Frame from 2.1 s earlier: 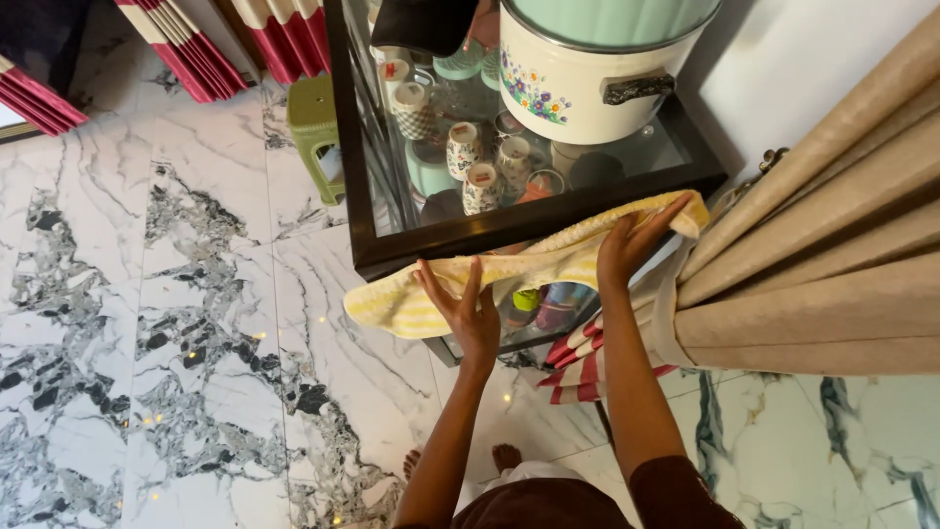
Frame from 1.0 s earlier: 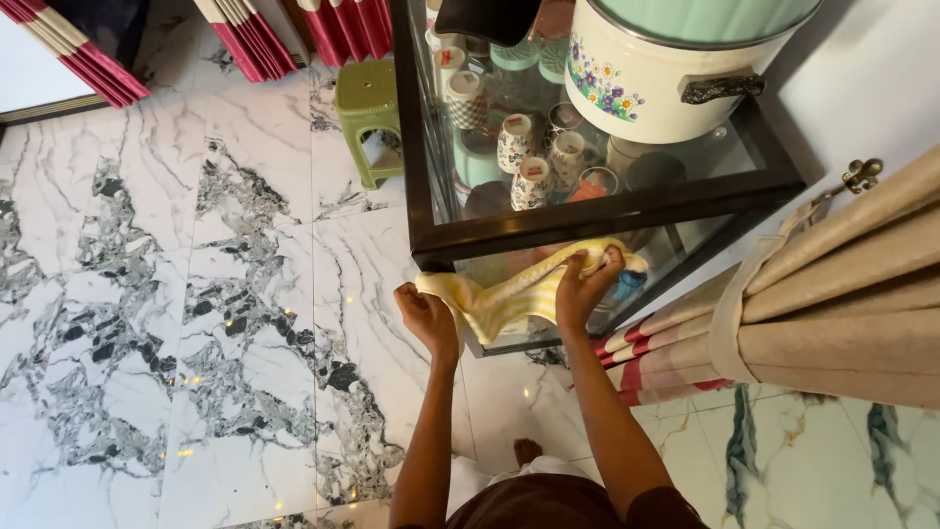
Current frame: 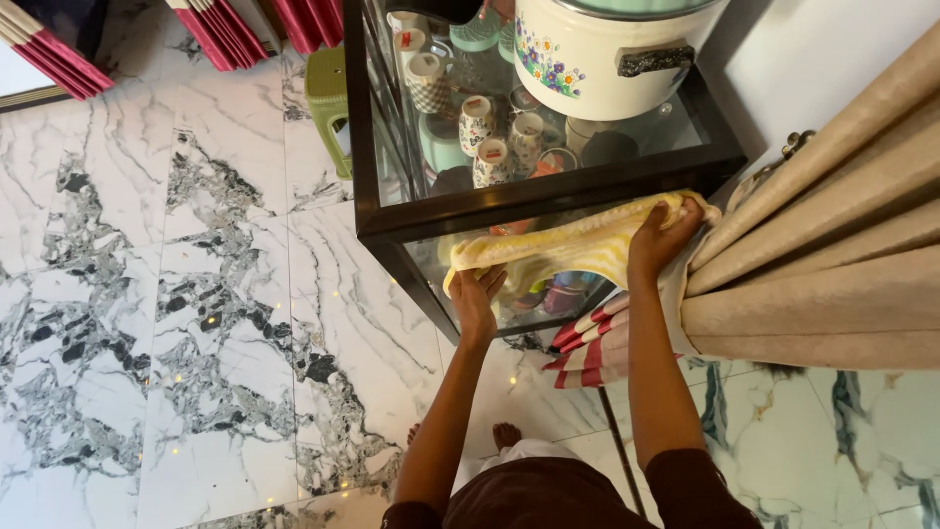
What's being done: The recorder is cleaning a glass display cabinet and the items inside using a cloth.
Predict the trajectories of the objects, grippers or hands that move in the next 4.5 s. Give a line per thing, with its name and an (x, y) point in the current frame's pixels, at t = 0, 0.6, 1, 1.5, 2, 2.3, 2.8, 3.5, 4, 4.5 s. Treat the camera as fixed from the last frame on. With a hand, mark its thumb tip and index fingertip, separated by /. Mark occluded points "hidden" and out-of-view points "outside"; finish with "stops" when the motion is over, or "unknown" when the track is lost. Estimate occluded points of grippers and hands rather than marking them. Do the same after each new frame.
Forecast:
yellow and white striped cloth: (566, 250) (527, 266) (537, 263) (542, 270) (455, 261) (441, 255) (432, 256) (391, 261) (372, 253) (393, 224)
left hand: (464, 259)/(483, 251) (422, 276)/(437, 266) (432, 276)/(448, 268) (430, 288)/(442, 277) (347, 276)/(363, 262) (356, 239)/(375, 232) (366, 237)/(375, 231) (335, 215)/(338, 210) (354, 199)/(358, 198) (373, 162)/(375, 163)
right hand: (662, 202)/(683, 197) (608, 227)/(626, 221) (623, 218)/(640, 215) (621, 231)/(637, 228) (529, 219)/(543, 215) (495, 226)/(520, 207) (472, 239)/(515, 217) (460, 236)/(489, 228) (420, 256)/(443, 233) (475, 221)/(496, 210)

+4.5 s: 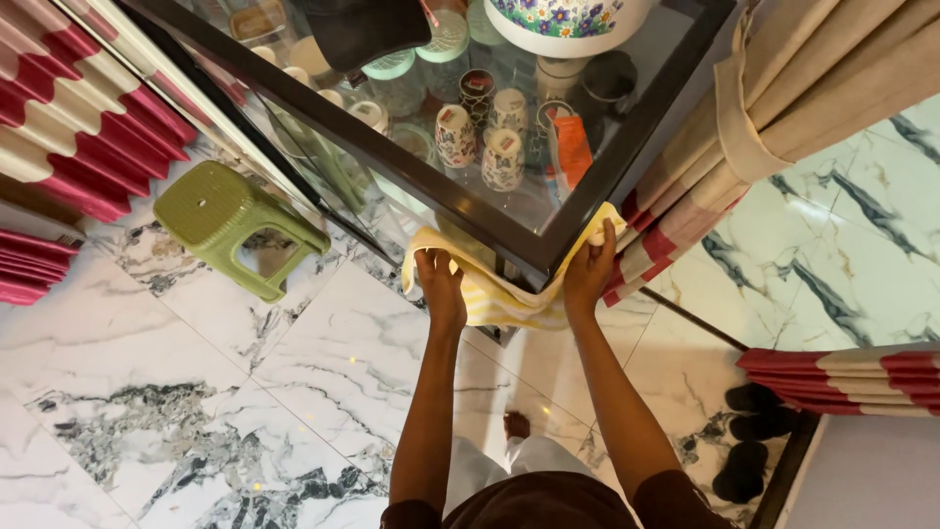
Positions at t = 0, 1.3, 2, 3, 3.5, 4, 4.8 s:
yellow and white striped cloth: (507, 297) (450, 253) (418, 228) (378, 199) (306, 183) (173, 122) outside
left hand: (443, 251)/(439, 250) (416, 195)/(397, 186) (392, 173)/(368, 156) (317, 127)/(316, 133) (243, 130)/(248, 131) (87, 105)/(102, 113) outside
right hand: (584, 241)/(601, 218) (513, 287)/(538, 293) (482, 253)/(514, 271) (453, 222)/(475, 231) (370, 184)/(389, 186) (240, 99)/(250, 91) outside

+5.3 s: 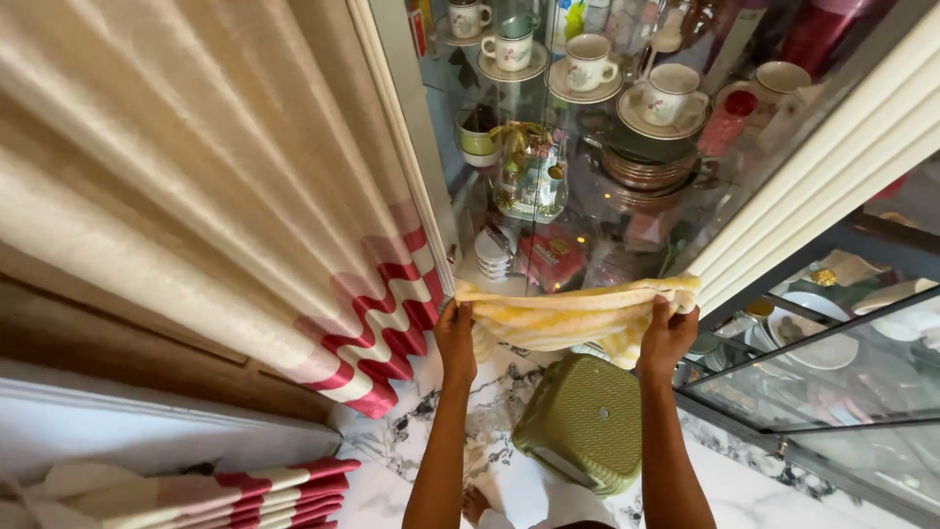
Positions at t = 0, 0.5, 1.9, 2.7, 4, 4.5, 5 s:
yellow and white striped cloth: (570, 314) (573, 277) (509, 212) (496, 224) (385, 281) (363, 282) (362, 286)
glass cabinet door with brass knob: (488, 147) (488, 147) (488, 147) (440, 82) (342, 145) (318, 155) (302, 70)
left hand: (467, 302)/(472, 297) (474, 229)/(473, 229) (507, 178)/(515, 177) (492, 187)/(498, 189) (366, 234)/(375, 224) (342, 234)/(354, 225) (324, 242)/(329, 236)
right hand: (662, 294)/(672, 293) (699, 275)/(700, 273) (520, 210)/(531, 199) (510, 212)/(511, 202) (409, 269)/(408, 258) (379, 280)/(377, 262) (392, 281)/(394, 263)

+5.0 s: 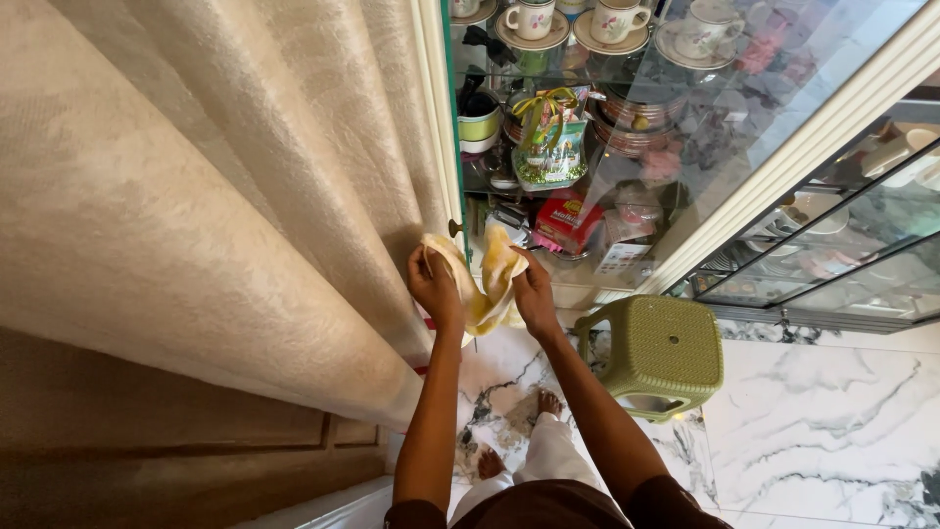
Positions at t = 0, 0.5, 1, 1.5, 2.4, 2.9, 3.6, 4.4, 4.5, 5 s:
yellow and white striped cloth: (482, 282) (530, 296) (561, 289) (588, 226) (608, 168) (608, 178) (605, 194) (628, 234) (633, 237) (692, 276)
glass cabinet door with brass knob: (712, 132) (712, 132) (712, 132) (712, 132) (757, 58) (753, 69) (739, 73) (709, 96) (699, 92) (757, 131)
left hand: (430, 251)/(427, 244) (499, 274)/(497, 264) (521, 248)/(522, 241) (545, 185)/(547, 180) (586, 137)/(589, 134) (587, 146)/(591, 143) (583, 161)/(589, 156) (601, 207)/(608, 201) (604, 209)/(611, 204) (665, 237)/(670, 233)
right hand: (511, 267)/(505, 250) (557, 272)/(549, 261) (610, 267)/(604, 254) (642, 197)/(630, 191) (645, 145)/(635, 140) (644, 148)/(631, 148) (645, 164)/(630, 169) (665, 215)/(648, 216) (671, 219)/(654, 219) (744, 249)/(721, 245)

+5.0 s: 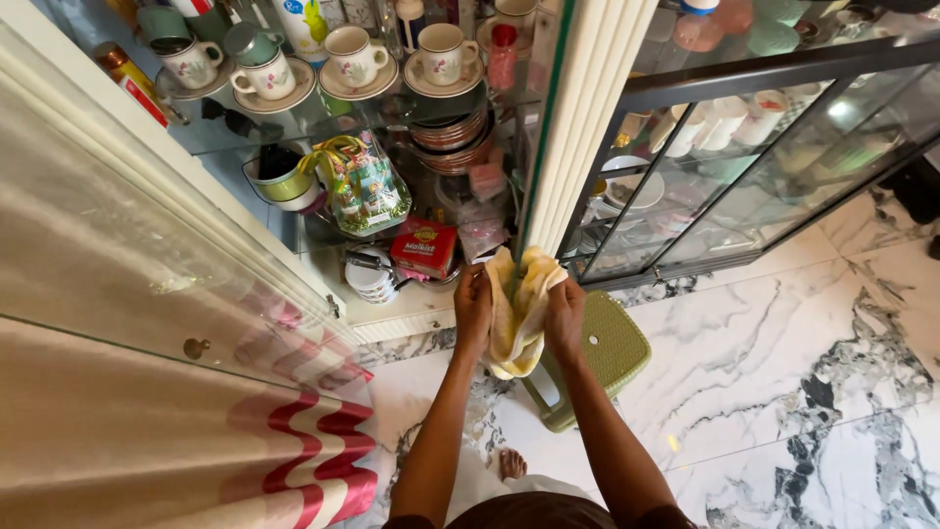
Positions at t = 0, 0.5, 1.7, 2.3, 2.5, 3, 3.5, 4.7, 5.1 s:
yellow and white striped cloth: (519, 309) (563, 318) (495, 364) (421, 335) (423, 309) (410, 186) (372, 172) (364, 176) (455, 162)
glass cabinet door with brass knob: (536, 154) (586, 166) (606, 206) stops
left hand: (487, 273)/(492, 268) (534, 281)/(538, 277) (443, 316)/(448, 307) (336, 292)/(348, 285) (339, 274)/(345, 269) (319, 183)/(319, 176) (306, 154)/(307, 148) (324, 159)/(323, 151) (420, 139)/(421, 133)
right hand: (553, 274)/(535, 273) (605, 280)/(586, 281) (563, 349)/(545, 348) (516, 308)/(502, 304) (515, 277)/(504, 274) (494, 142)/(492, 130) (420, 136)/(421, 118) (404, 139)/(397, 124) (509, 129)/(507, 115)

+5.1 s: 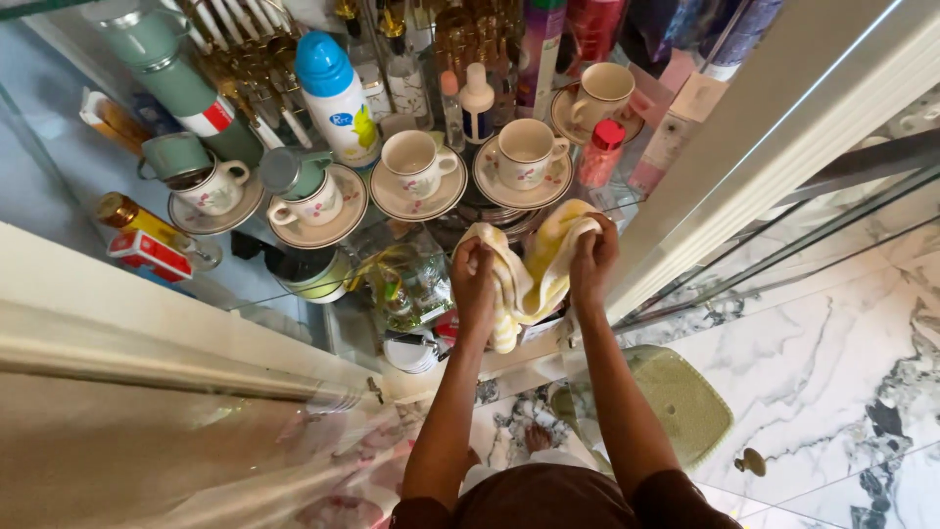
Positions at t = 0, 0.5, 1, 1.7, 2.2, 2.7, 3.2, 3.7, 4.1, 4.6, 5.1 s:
yellow and white striped cloth: (529, 270) (561, 255) (508, 254) (398, 283) (345, 301) (303, 316) (300, 313) (361, 289) (418, 282) (495, 262) (553, 278)
left hand: (487, 248)/(485, 239) (525, 231)/(523, 224) (466, 237)/(468, 229) (356, 277)/(361, 271) (298, 295)/(299, 290) (250, 303)/(253, 293) (244, 298)/(249, 291) (314, 275)/(311, 269) (371, 263)/(371, 258) (451, 246)/(455, 239) (507, 262)/(503, 251)
right hand: (591, 231)/(587, 214) (608, 205)/(608, 192) (542, 214)/(541, 200) (417, 267)/(412, 251) (360, 274)/(356, 259) (300, 277)/(292, 268) (302, 281)/(294, 271) (379, 265)/(371, 253) (444, 253)/(435, 244) (545, 233)/(540, 223) (614, 244)/(601, 238)

